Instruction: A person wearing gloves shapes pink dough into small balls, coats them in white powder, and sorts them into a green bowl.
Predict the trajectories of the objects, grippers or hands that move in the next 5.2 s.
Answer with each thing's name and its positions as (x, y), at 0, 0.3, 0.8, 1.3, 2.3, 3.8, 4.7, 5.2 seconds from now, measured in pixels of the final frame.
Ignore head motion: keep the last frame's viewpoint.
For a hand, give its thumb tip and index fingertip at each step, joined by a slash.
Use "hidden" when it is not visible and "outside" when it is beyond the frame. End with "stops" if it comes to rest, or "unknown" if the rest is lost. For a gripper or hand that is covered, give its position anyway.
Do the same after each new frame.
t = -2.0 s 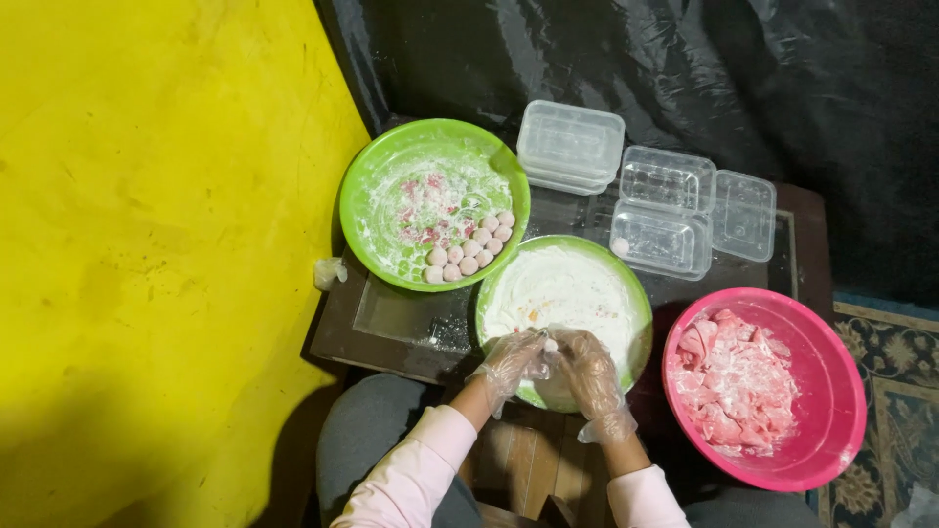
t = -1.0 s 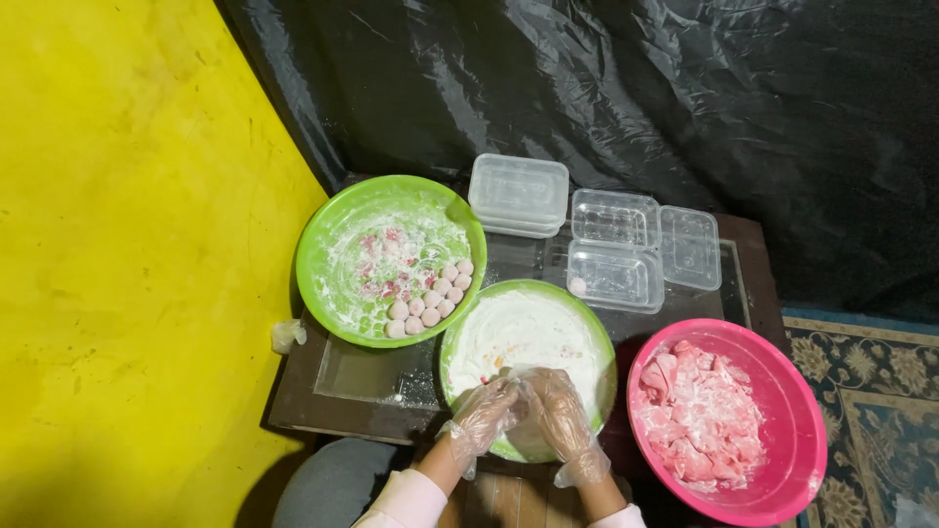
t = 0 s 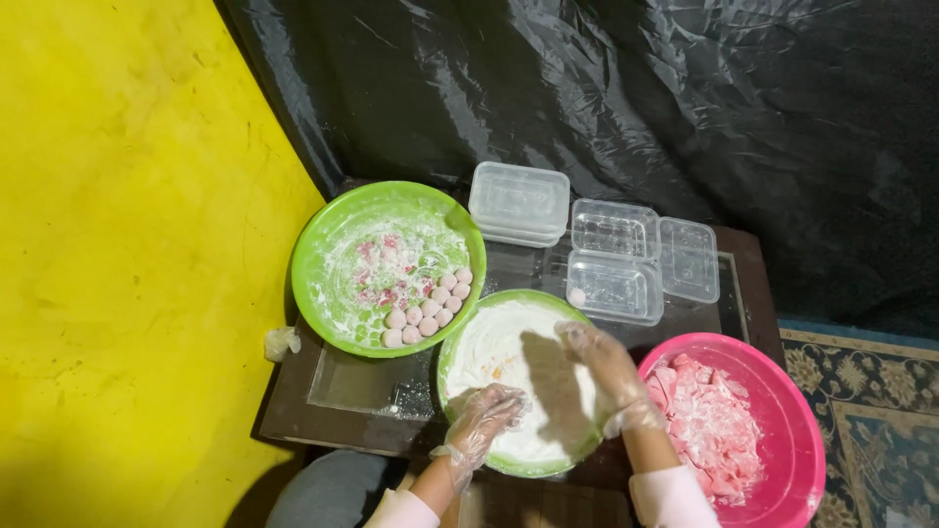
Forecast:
small powder-coated pink dough ball: (569, 336) hidden hidden hidden (589, 281) stops
left hand: (518, 409)/(518, 395) (516, 411)/(517, 395) (512, 406)/(513, 391) (514, 401)/(513, 387) (586, 448)/(583, 419) (652, 372)/(670, 389) (667, 373)/(685, 389) (663, 379)/(681, 388)
right hand: (569, 338)/(558, 328) (585, 280)/(585, 274) (573, 277)/(563, 278) (581, 279)/(585, 273) (656, 409)/(683, 405) (677, 408)/(685, 381) (663, 397)/(667, 384) (677, 411)/(678, 397)

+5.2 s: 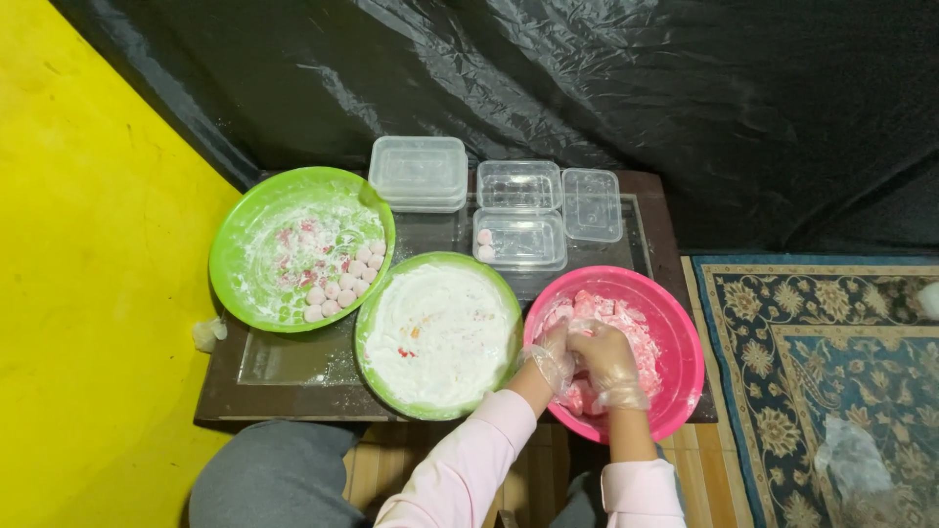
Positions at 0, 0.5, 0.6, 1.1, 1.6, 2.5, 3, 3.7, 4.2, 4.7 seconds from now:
piece of pink dough: hidden (587, 337) (582, 349) (526, 356) (469, 370) (464, 384) (470, 393) (441, 382) (456, 383) (450, 406)
left hand: (564, 318)/(585, 325) (566, 306)/(587, 322) (570, 322)/(577, 319) (526, 359)/(523, 341) (483, 386)/(485, 365) (460, 398)/(457, 399) (458, 420)/(464, 407) (433, 388)/(444, 377) (442, 395)/(444, 390) (430, 431)/(444, 409)
right hand: (567, 342)/(572, 331) (599, 330)/(595, 328) (584, 336)/(583, 326) (528, 370)/(542, 334) (493, 425)/(489, 346) (449, 392)/(460, 371) (483, 350)/(481, 358) (458, 402)/(451, 354) (435, 394)/(446, 374) (469, 362)/(461, 365)

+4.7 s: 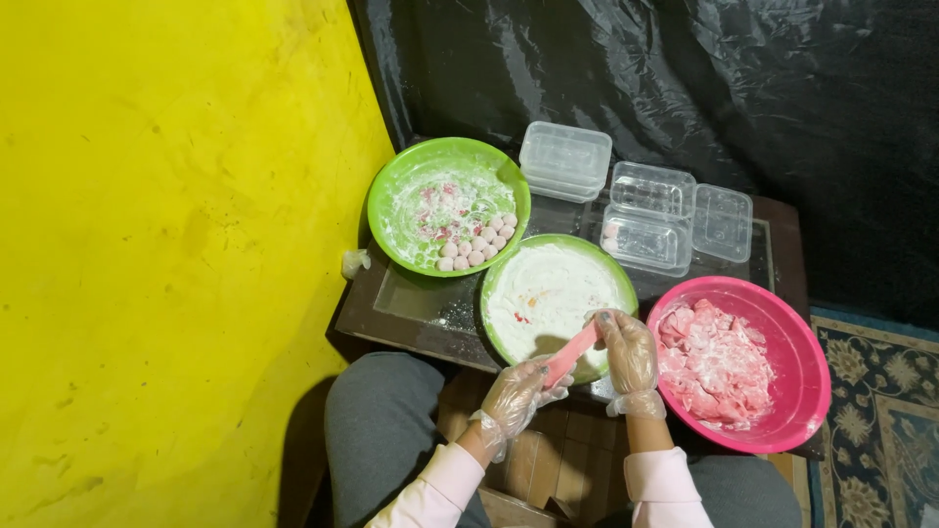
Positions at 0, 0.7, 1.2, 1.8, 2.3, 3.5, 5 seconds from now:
piece of pink dough: (571, 353) (560, 335) (565, 352) (554, 338) (562, 334) (582, 336) (573, 348)
left hand: (547, 371)/(558, 358) (556, 343)/(556, 333) (562, 357)/(558, 348) (549, 342)/(556, 329) (562, 345)/(556, 325) (548, 371)/(563, 356) (549, 366)/(554, 354)
right hand: (601, 318)/(590, 321) (563, 352)/(579, 317) (581, 330)/(576, 332) (555, 343)/(553, 317) (562, 363)/(577, 312) (611, 305)/(599, 308) (597, 315)/(587, 321)

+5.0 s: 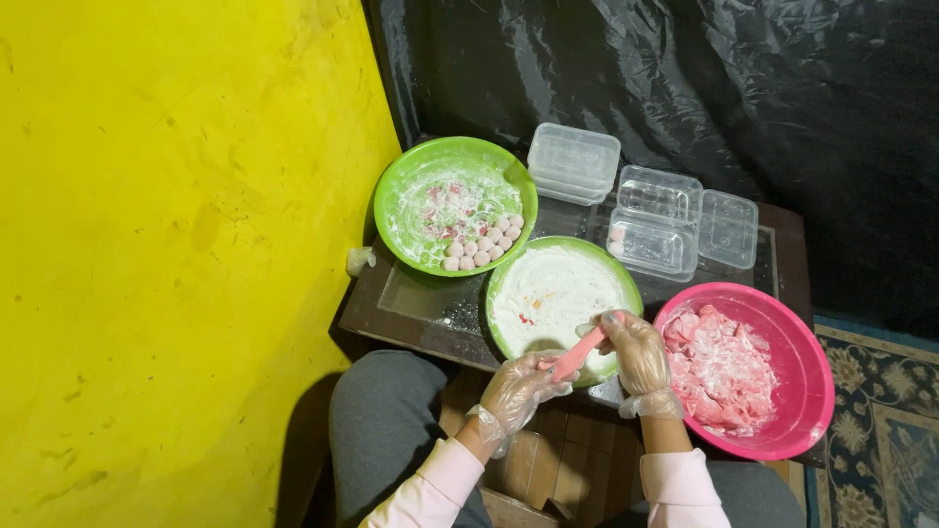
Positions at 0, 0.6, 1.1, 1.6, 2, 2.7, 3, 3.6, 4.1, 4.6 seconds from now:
piece of pink dough: (581, 349) (577, 345) (573, 341) (586, 350) (559, 347) (574, 341) (572, 347) (560, 350) (562, 338) (557, 353)
left hand: (558, 367)/(562, 355) (558, 347)/(568, 331) (571, 349)/(564, 344) (567, 376)/(573, 348) (557, 342)/(572, 324) (567, 352)/(566, 327) (565, 358)/(564, 339) (556, 339)/(573, 321) (559, 346)/(561, 330) (545, 336)/(561, 331)
right hand: (605, 317)/(595, 323) (576, 376)/(560, 326) (557, 349)/(570, 332) (604, 312)/(593, 326) (573, 348)/(566, 326) (560, 352)/(573, 336) (584, 331)/(583, 330) (571, 343)/(569, 324) (573, 345)/(582, 325) (572, 351)/(572, 340)

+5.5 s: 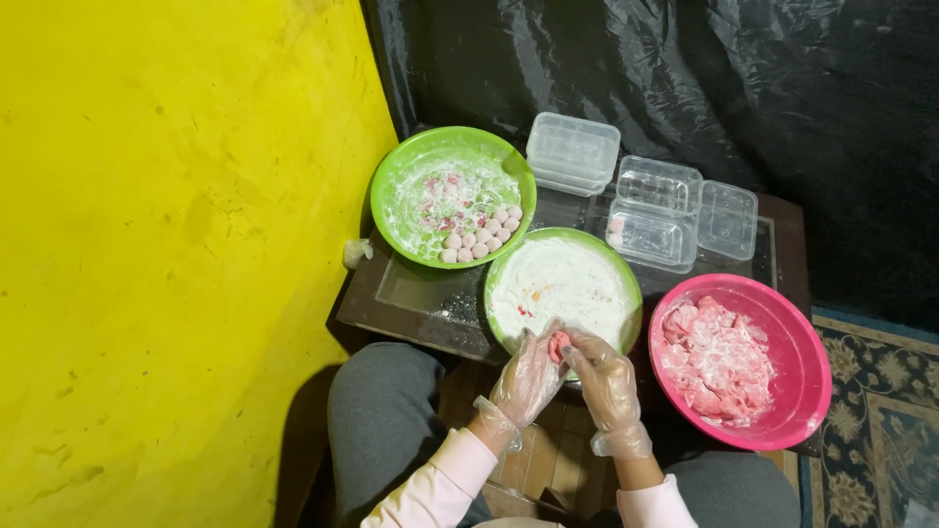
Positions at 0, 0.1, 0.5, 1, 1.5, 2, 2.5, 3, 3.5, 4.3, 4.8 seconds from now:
piece of pink dough: (559, 346) (555, 343) (555, 351) (549, 364) (536, 368) (536, 371) (539, 364) (539, 356) hidden hidden hidden
left hand: (527, 329)/(564, 321) (525, 328)/(560, 319) (543, 336)/(556, 320) (509, 315)/(560, 326) (502, 316)/(550, 313) (506, 308)/(567, 301) (494, 308)/(541, 287) (531, 314)/(558, 303) (516, 315)/(559, 304) (517, 315)/(571, 295) (482, 296)/(547, 283)
right hand: (567, 355)/(568, 336) (559, 356)/(566, 336) (569, 372)/(557, 341) (545, 377)/(542, 343) (532, 386)/(533, 360) (537, 377)/(548, 357) (537, 370)/(539, 357) (552, 362)/(552, 325) (521, 329)/(530, 283) (523, 315)/(551, 267) (517, 352)/(535, 301)

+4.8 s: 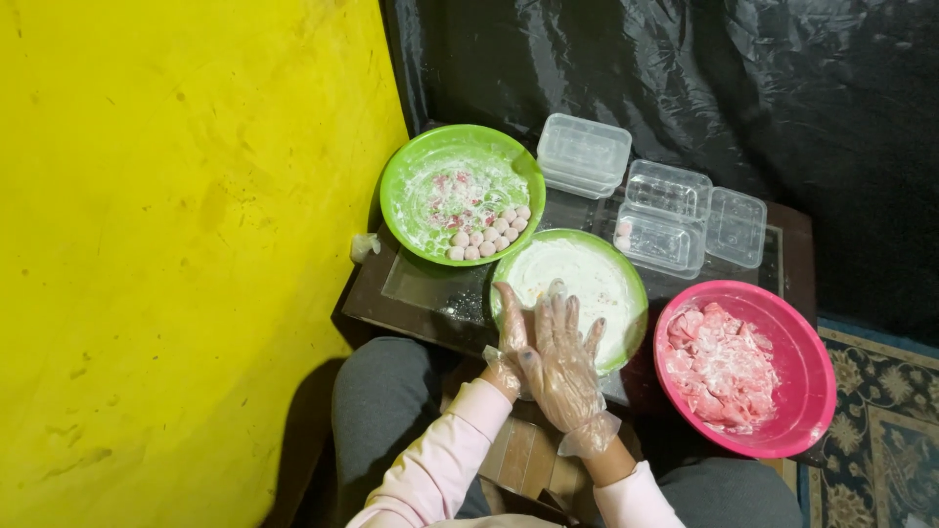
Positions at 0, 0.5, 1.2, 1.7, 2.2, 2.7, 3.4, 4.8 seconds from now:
left hand: (490, 292)/(554, 283) (514, 306)/(559, 276) (539, 320)/(567, 297) (494, 301)/(569, 297) (510, 340)/(537, 301) (502, 316)/(555, 282) (497, 321)/(537, 286) (504, 318)/(532, 279)
right hand: (523, 348)/(543, 299) (526, 306)/(552, 263) (503, 348)/(519, 297) (543, 313)/(565, 274) (497, 358)/(519, 306) (524, 304)/(548, 268) (511, 346)/(533, 309) (513, 319)/(537, 279)

